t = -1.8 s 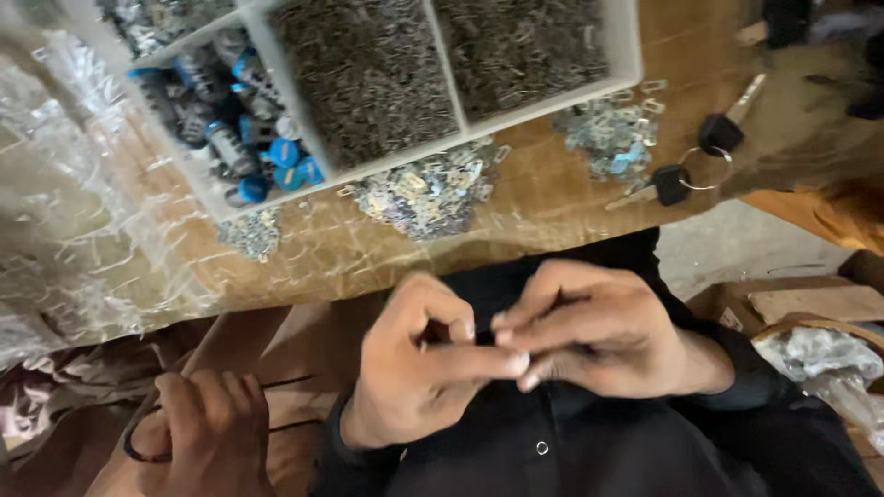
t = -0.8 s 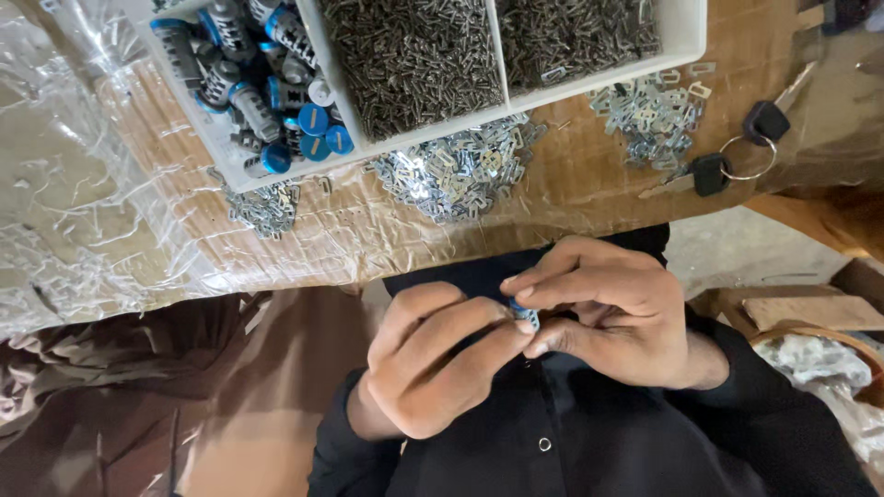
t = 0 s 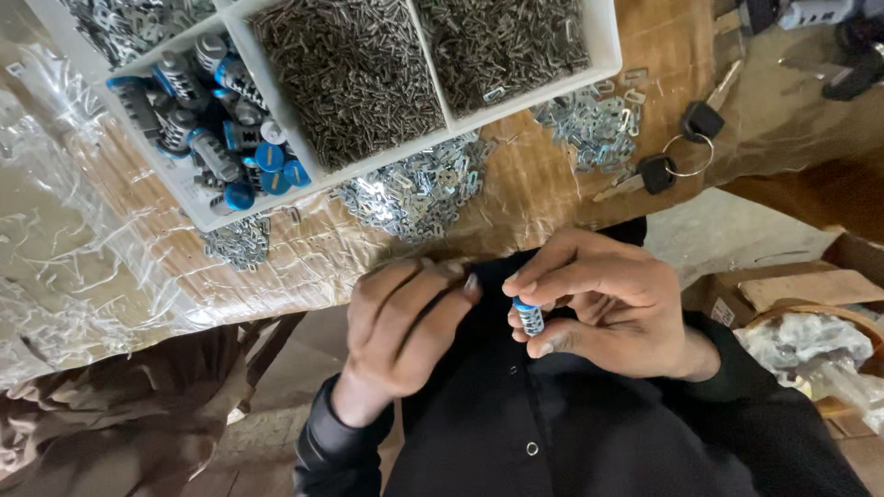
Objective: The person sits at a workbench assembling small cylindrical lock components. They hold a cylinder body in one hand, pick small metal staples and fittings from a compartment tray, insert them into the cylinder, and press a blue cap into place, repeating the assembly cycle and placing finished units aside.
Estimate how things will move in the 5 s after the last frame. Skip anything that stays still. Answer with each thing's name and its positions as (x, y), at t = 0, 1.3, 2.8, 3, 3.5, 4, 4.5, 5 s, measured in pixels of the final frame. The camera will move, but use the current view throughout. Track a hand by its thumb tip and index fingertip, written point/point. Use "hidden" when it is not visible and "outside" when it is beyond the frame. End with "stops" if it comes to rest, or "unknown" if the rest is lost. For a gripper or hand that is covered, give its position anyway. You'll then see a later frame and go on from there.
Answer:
blue-capped lock cylinder: (529, 315) (562, 321) (491, 333) (521, 310) (484, 311) (511, 337) (576, 346) (614, 292)
pair of black-headed keys on a ring: (682, 148) (682, 148) (682, 148) (682, 148) (682, 148) (682, 148) (682, 148) (543, 275)
small flat metal wafer: (293, 214) (293, 214) (307, 238) (338, 257) (440, 321) hidden hidden hidden
left hand: (459, 291)/(457, 289) (542, 320)/(552, 295) (393, 283)/(324, 246) (398, 302)/(385, 296) (468, 314)/(447, 315) (509, 350)/(504, 339) (569, 356)/(563, 306) (562, 276)/(545, 252)
right hand: (547, 336)/(533, 296) (578, 341)/(567, 303) (503, 355)/(484, 306) (529, 335)/(517, 285) (494, 326)/(484, 288) (533, 344)/(509, 308) (585, 375)/(567, 334) (615, 295)/(601, 281)

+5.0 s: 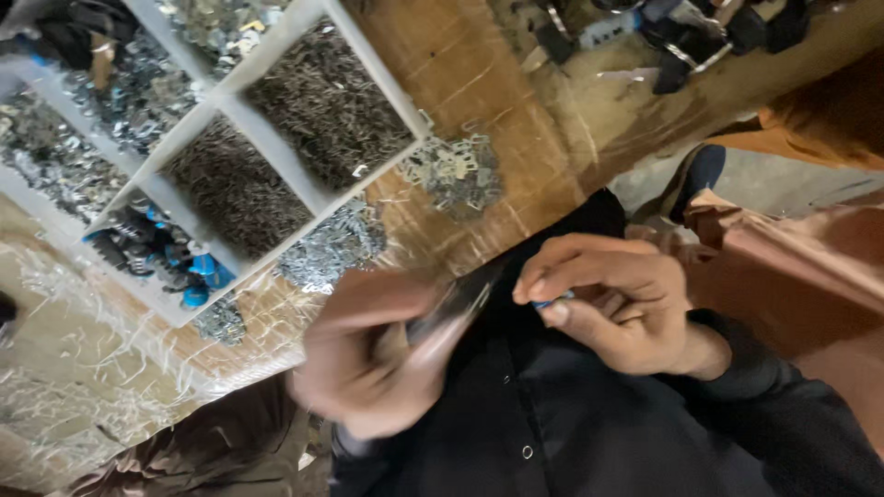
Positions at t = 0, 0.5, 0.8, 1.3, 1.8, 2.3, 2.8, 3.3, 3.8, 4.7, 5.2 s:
blue-capped lock cylinder: (550, 300) (463, 416) hidden hidden hidden hidden hidden hidden hidden hidden hidden
pair of black-headed keys on a ring: (449, 306) (438, 463) hidden hidden hidden hidden hidden hidden hidden hidden hidden
blue-capped lock cylinder: hidden hidden hidden hidden (176, 261) (228, 92) (262, 159) (279, 146) (272, 157) (279, 141) (286, 165)
left hand: (478, 300)/(450, 285) (441, 453)/(462, 425) (221, 262)/(166, 250) (167, 259)/(137, 240) (164, 271)/(141, 270) (265, 206)/(231, 193) (268, 178)/(235, 172) (259, 190)/(226, 185) (205, 198)/(170, 194) (252, 173)/(219, 170) (229, 188)/(188, 191)
right hand: (552, 302)/(535, 292) (476, 416)/(445, 375) (436, 341)/(411, 259) (245, 199)/(214, 168) (263, 202)/(226, 167) (236, 123)/(183, 76) (281, 162)/(233, 122) (296, 126)/(255, 104) (289, 172)/(263, 119) (301, 150)/(266, 106) (309, 170)/(276, 124)

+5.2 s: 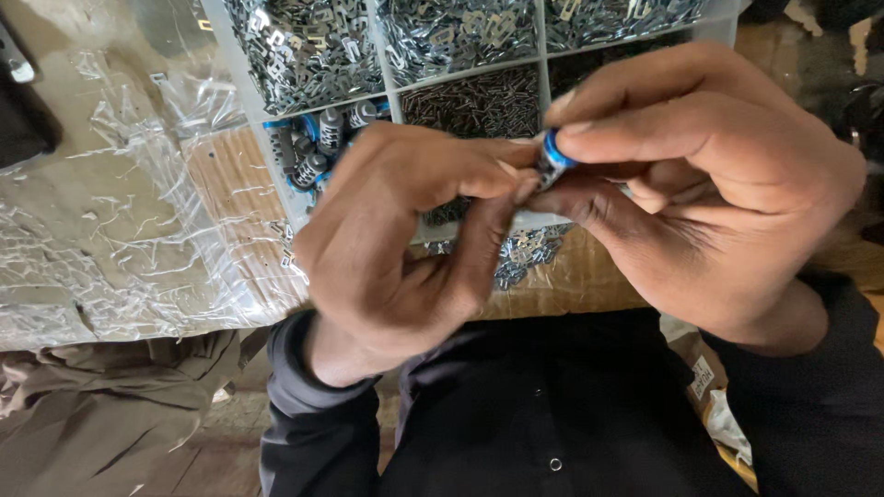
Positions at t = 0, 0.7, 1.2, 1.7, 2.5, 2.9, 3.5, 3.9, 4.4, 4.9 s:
blue-capped lock cylinder: (551, 160) (553, 141) (544, 166) (553, 139) (546, 165) (550, 140) (525, 172) (548, 143) (556, 173) (552, 145)
left hand: (525, 167)/(501, 156) (509, 142)/(490, 132) (498, 184)/(498, 164) (498, 163)/(474, 145) (522, 192)/(467, 162) (492, 164)/(471, 148) (516, 185)/(468, 143) (511, 153)/(493, 131) (516, 184)/(485, 177) (494, 159)/(470, 148)
right hand: (563, 174)/(584, 122) (566, 159)/(590, 101) (550, 184)/(577, 135) (539, 157)/(550, 108) (541, 184)/(571, 139) (552, 156)/(580, 100) (539, 190)/(544, 160) (553, 170)/(577, 106) (538, 184)/(570, 141) (559, 150)/(585, 88)

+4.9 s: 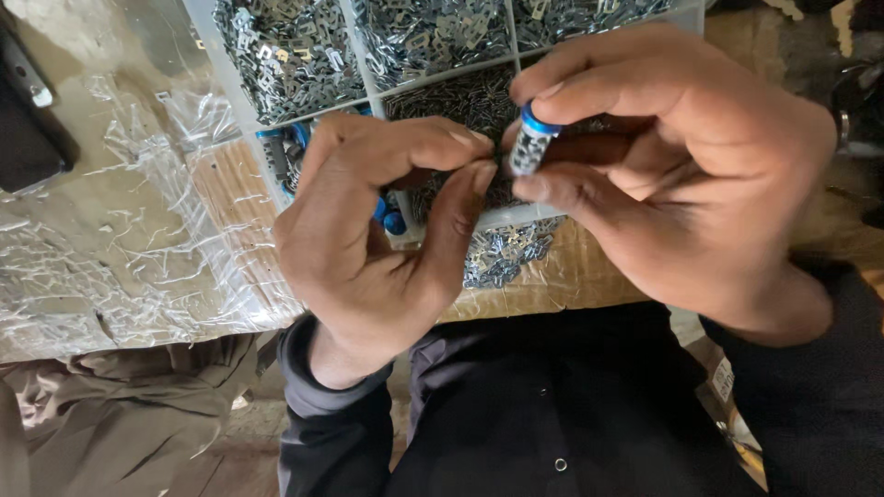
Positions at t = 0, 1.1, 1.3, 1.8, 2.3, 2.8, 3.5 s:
blue-capped lock cylinder: (532, 141) (531, 138) (532, 155) (540, 176) (531, 154) (503, 217) (630, 353)
left hand: (475, 157)/(450, 147) (487, 162)/(454, 145) (483, 161)/(423, 128) (515, 197)/(451, 158) (499, 149)/(463, 122) (489, 231)/(456, 193) outside
right hand: (541, 146)/(560, 83) (538, 153)/(556, 93) (530, 177)/(563, 114) (523, 183)/(555, 147) (529, 178)/(558, 113) (509, 210)/(514, 187) (623, 374)/(641, 345)

